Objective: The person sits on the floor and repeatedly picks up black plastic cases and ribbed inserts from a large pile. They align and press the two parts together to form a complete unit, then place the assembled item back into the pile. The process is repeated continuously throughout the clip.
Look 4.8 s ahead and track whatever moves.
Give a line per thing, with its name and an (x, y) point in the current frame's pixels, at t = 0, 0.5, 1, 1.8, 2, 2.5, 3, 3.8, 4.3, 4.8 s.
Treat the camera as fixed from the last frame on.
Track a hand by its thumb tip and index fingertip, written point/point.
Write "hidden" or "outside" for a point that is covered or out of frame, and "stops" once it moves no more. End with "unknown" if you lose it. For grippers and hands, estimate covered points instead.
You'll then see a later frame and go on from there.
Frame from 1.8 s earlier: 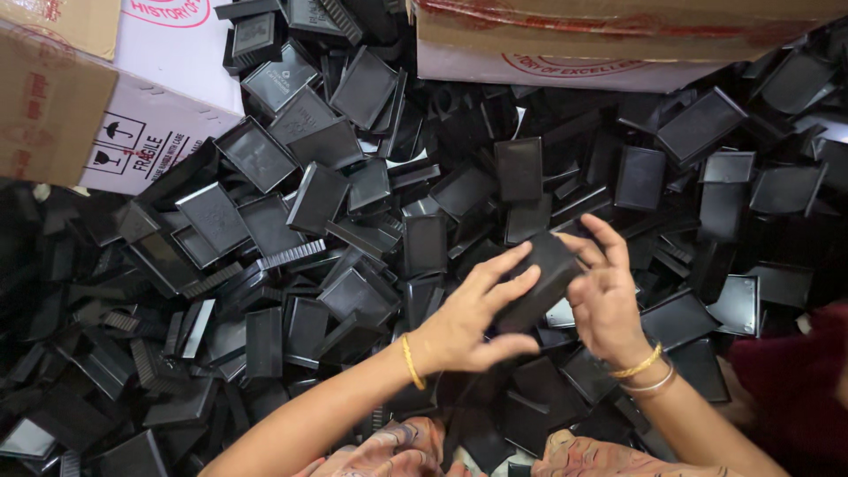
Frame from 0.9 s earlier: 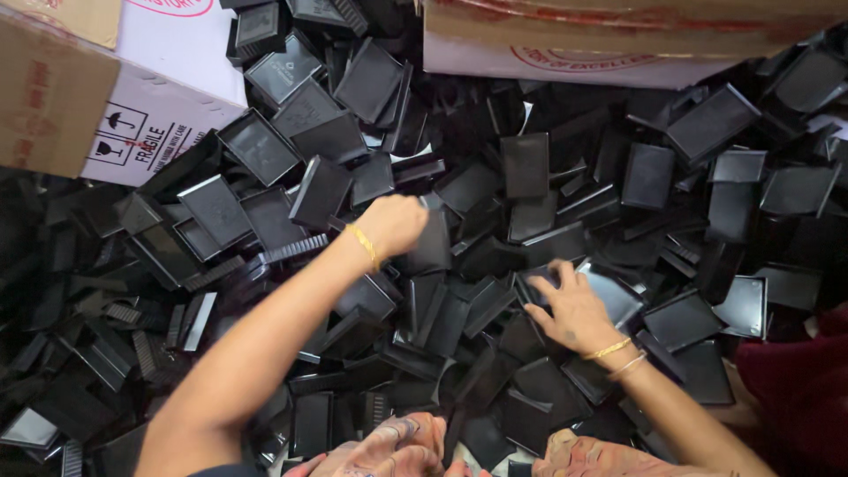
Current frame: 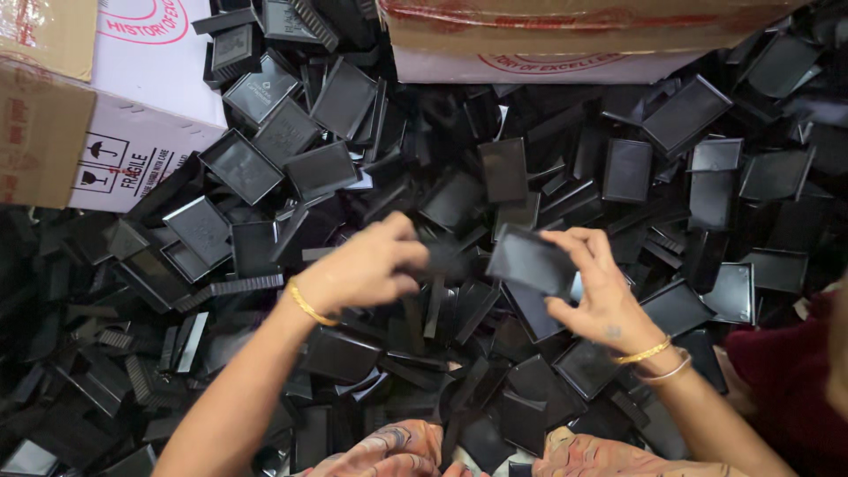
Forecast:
black plastic case: (533, 261) (542, 272) (529, 279) hidden hidden hidden hidden hidden hidden hidden
black ribbed insert: (435, 260) (506, 295) (509, 298) hidden hidden hidden hidden hidden hidden hidden
black plastic case: hidden hidden hidden (531, 293) (522, 292) (521, 288) (544, 283) (575, 246) (546, 284) (523, 263)
black ribbed insert: hidden hidden hidden hidden hidden hidden hidden (504, 270) (526, 289) (525, 258)
left hand: (408, 293)/(414, 271) (515, 342)/(512, 261) (510, 349)/(515, 279) (455, 116)/(457, 95) (385, 269)/(385, 265) (353, 251)/(367, 244) (364, 265)/(366, 223) (482, 332)/(486, 265) (503, 335)/(513, 272) (487, 295)/(487, 255)
right hand: (550, 305)/(547, 236) (524, 334)/(559, 223) (548, 308)/(572, 216) (524, 334)/(538, 301) (525, 329)/(523, 294) (523, 318)/(529, 267) (550, 313)/(566, 237) (551, 289)/(586, 209) (536, 338)/(561, 241) (552, 278)/(546, 242)

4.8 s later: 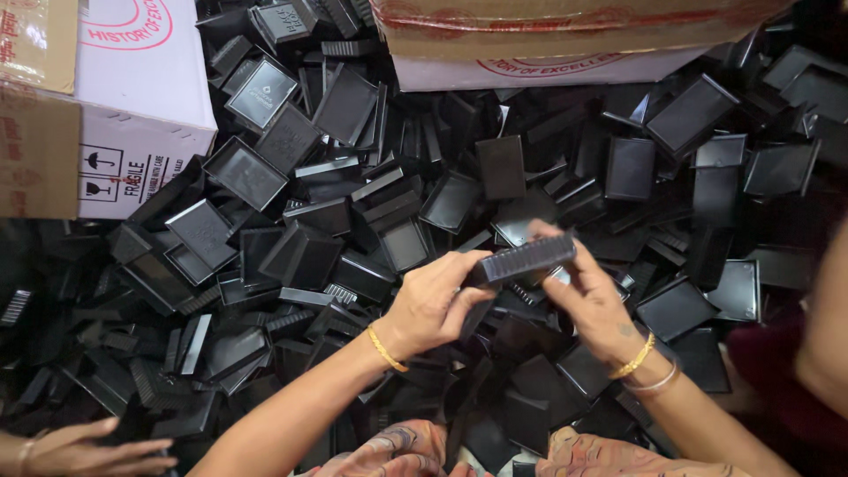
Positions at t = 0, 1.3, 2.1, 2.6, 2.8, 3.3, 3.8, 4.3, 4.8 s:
black plastic case: hidden (515, 279) (534, 269) (537, 261) (530, 259) hidden hidden hidden hidden
black ribbed insert: hidden (406, 193) (514, 273) (537, 265) (534, 253) hidden hidden hidden hidden
black plastic case: hidden hidden hidden hidden hidden hidden (505, 247) (519, 254) (520, 258)
left hand: (489, 296)/(488, 256) (392, 230)/(392, 198) (511, 317)/(505, 249) (502, 304)/(503, 248) (492, 286)/(495, 242) (413, 175)/(409, 170) (356, 283)/(362, 280) (385, 253)/(399, 229) (400, 267)/(405, 257)
right hand: (554, 278)/(548, 242) (528, 305)/(537, 272) (536, 305)/(567, 222) (570, 262)/(575, 215) (550, 271)/(551, 236) (494, 260)/(490, 226) (493, 272)/(506, 217) (503, 268)/(515, 202) (510, 266)/(520, 211)

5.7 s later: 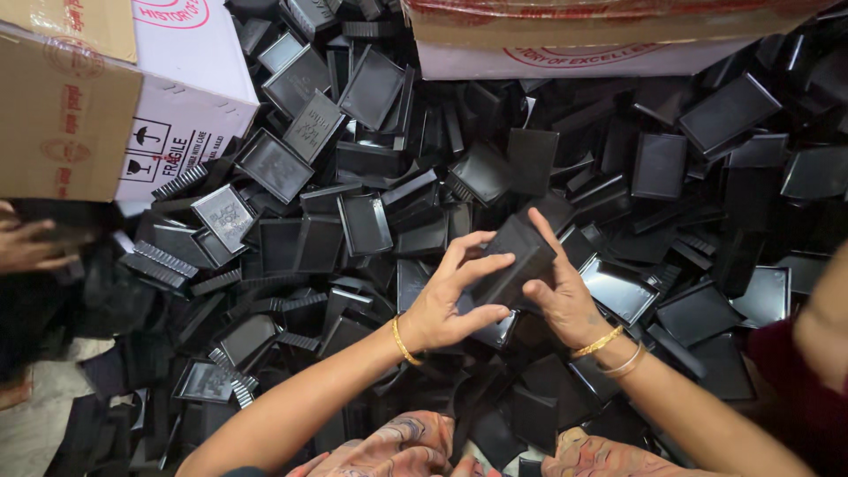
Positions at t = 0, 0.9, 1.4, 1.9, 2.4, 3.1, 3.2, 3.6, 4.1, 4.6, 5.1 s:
black plastic case: hidden hidden (492, 282) (538, 249) (549, 288) (540, 259) (550, 267) (558, 227) hidden hidden hidden
black ribbed insert: hidden hidden hidden (395, 113) (527, 275) (529, 259) (542, 267) (561, 220) hidden hidden hidden
black plastic case: (531, 160) (531, 160) (531, 160) (531, 160) (531, 160) (531, 160) (531, 160) (531, 160) (531, 160) (531, 160) (573, 166)
right hand: (529, 284)/(535, 214) (505, 280)/(512, 240) (496, 320)/(492, 299) (576, 255)/(570, 242) (582, 235)/(532, 235) (598, 230)/(557, 204) (616, 220)/(563, 205) (594, 227)/(575, 212) (555, 251)/(552, 206) (556, 271)/(551, 246) (538, 272)/(542, 255)

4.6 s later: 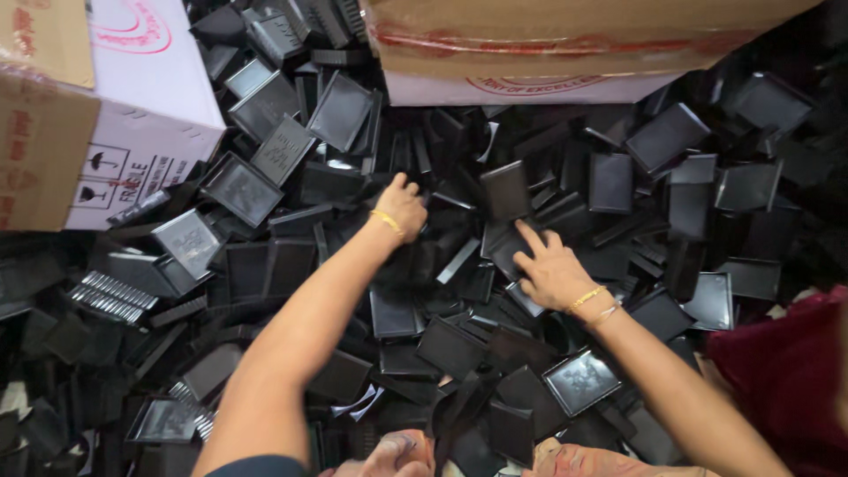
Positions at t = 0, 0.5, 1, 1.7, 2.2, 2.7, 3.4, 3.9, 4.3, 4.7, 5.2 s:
black plastic case: (506, 191) (513, 190) (515, 253) (532, 256) (522, 248) hidden hidden hidden hidden hidden hidden
black ribbed insert: hidden (423, 214) (472, 287) (511, 266) (519, 244) hidden hidden hidden hidden hidden hidden
black plastic case: (611, 183) (611, 183) (611, 183) (611, 183) (611, 183) (606, 180) (642, 201) (643, 208) (656, 212) (625, 220) (548, 278)
left hand: (413, 222)/(412, 219) (411, 196)/(424, 168) (469, 244)/(482, 232) (512, 310)/(510, 241) (490, 280)/(488, 238) unknown
right hand: (523, 284)/(518, 260) (507, 286)/(510, 269) (506, 279)/(523, 215) (543, 273)/(573, 200) (539, 259)/(540, 225) (570, 192)/(608, 161) (641, 214)/(675, 172) (667, 205)/(678, 184) (679, 206)/(694, 185) (647, 217)/(654, 194) (554, 274)/(543, 229)

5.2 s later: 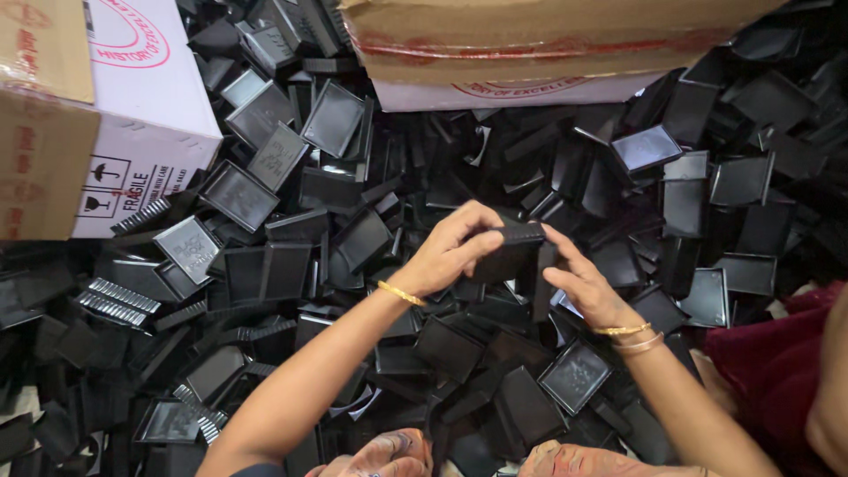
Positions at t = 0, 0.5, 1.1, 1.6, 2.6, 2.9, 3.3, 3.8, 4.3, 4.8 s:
black plastic case: (546, 276) (523, 290) (527, 260) (529, 250) (507, 236) hidden hidden hidden hidden hidden
black ribbed insert: (506, 252) (495, 247) (511, 266) (529, 250) (513, 229) hidden hidden hidden hidden hidden
black plastic case: hidden hidden hidden hidden hidden hidden (504, 310) (526, 301) (523, 264) (531, 272)
black ribbed insert: hidden hidden hidden hidden hidden hidden (473, 297) (500, 306) (508, 268) (524, 272)
left hand: (492, 244)/(492, 237) (497, 283)/(495, 226) (531, 323)/(505, 239) (512, 305)/(502, 236) (471, 250)/(474, 205) (450, 52)/(441, 29) (475, 338)/(474, 324) (497, 323)/(488, 270) (522, 308)/(503, 228) (522, 342)/(528, 253)
right hand: (552, 272)/(540, 226) (552, 277)/(528, 230) (526, 302)/(544, 223) (550, 255)/(554, 205) (524, 265)/(538, 232) (503, 326)/(510, 304) (493, 347)/(512, 323) (526, 312)/(518, 263) (531, 295)/(539, 236) (520, 321)/(555, 265)

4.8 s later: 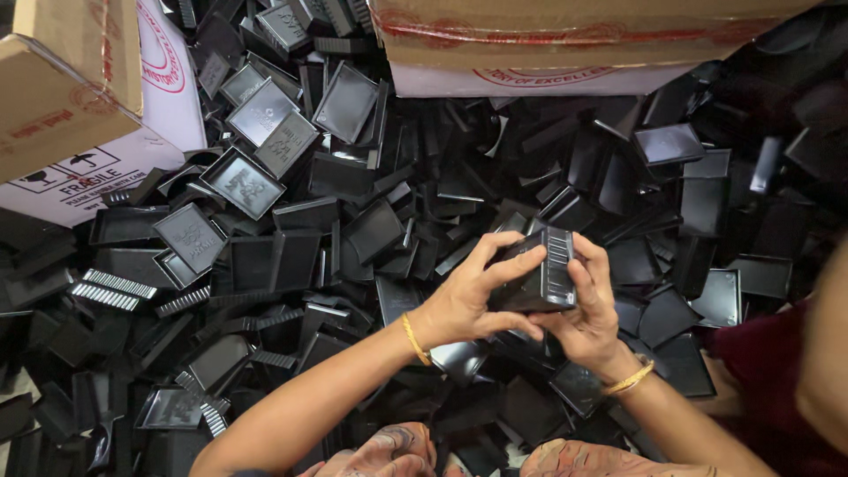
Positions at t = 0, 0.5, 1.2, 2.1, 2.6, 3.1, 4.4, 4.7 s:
black plastic case: hidden hidden (513, 360) (536, 259) (546, 271) (546, 268) hidden hidden
black ribbed insert: hidden hidden (503, 313) (523, 262) (537, 277) (546, 274) hidden hidden
black plastic case: hidden hidden hidden hidden hidden hidden (566, 246) (548, 256)
left hand: (531, 341)/(542, 250) (503, 283)/(511, 244) (477, 335)/(486, 315) (524, 305)/(520, 250) (532, 322)/(527, 263) (520, 314)/(523, 259) (362, 174)/(364, 157) (425, 285)/(430, 273)
right hand: (529, 319)/(571, 263) (552, 269)/(556, 237) (505, 387)/(512, 360) (554, 268)/(562, 252) (564, 310)/(568, 270) (579, 257)/(560, 232) (556, 256)/(574, 215) (547, 263)/(563, 221)

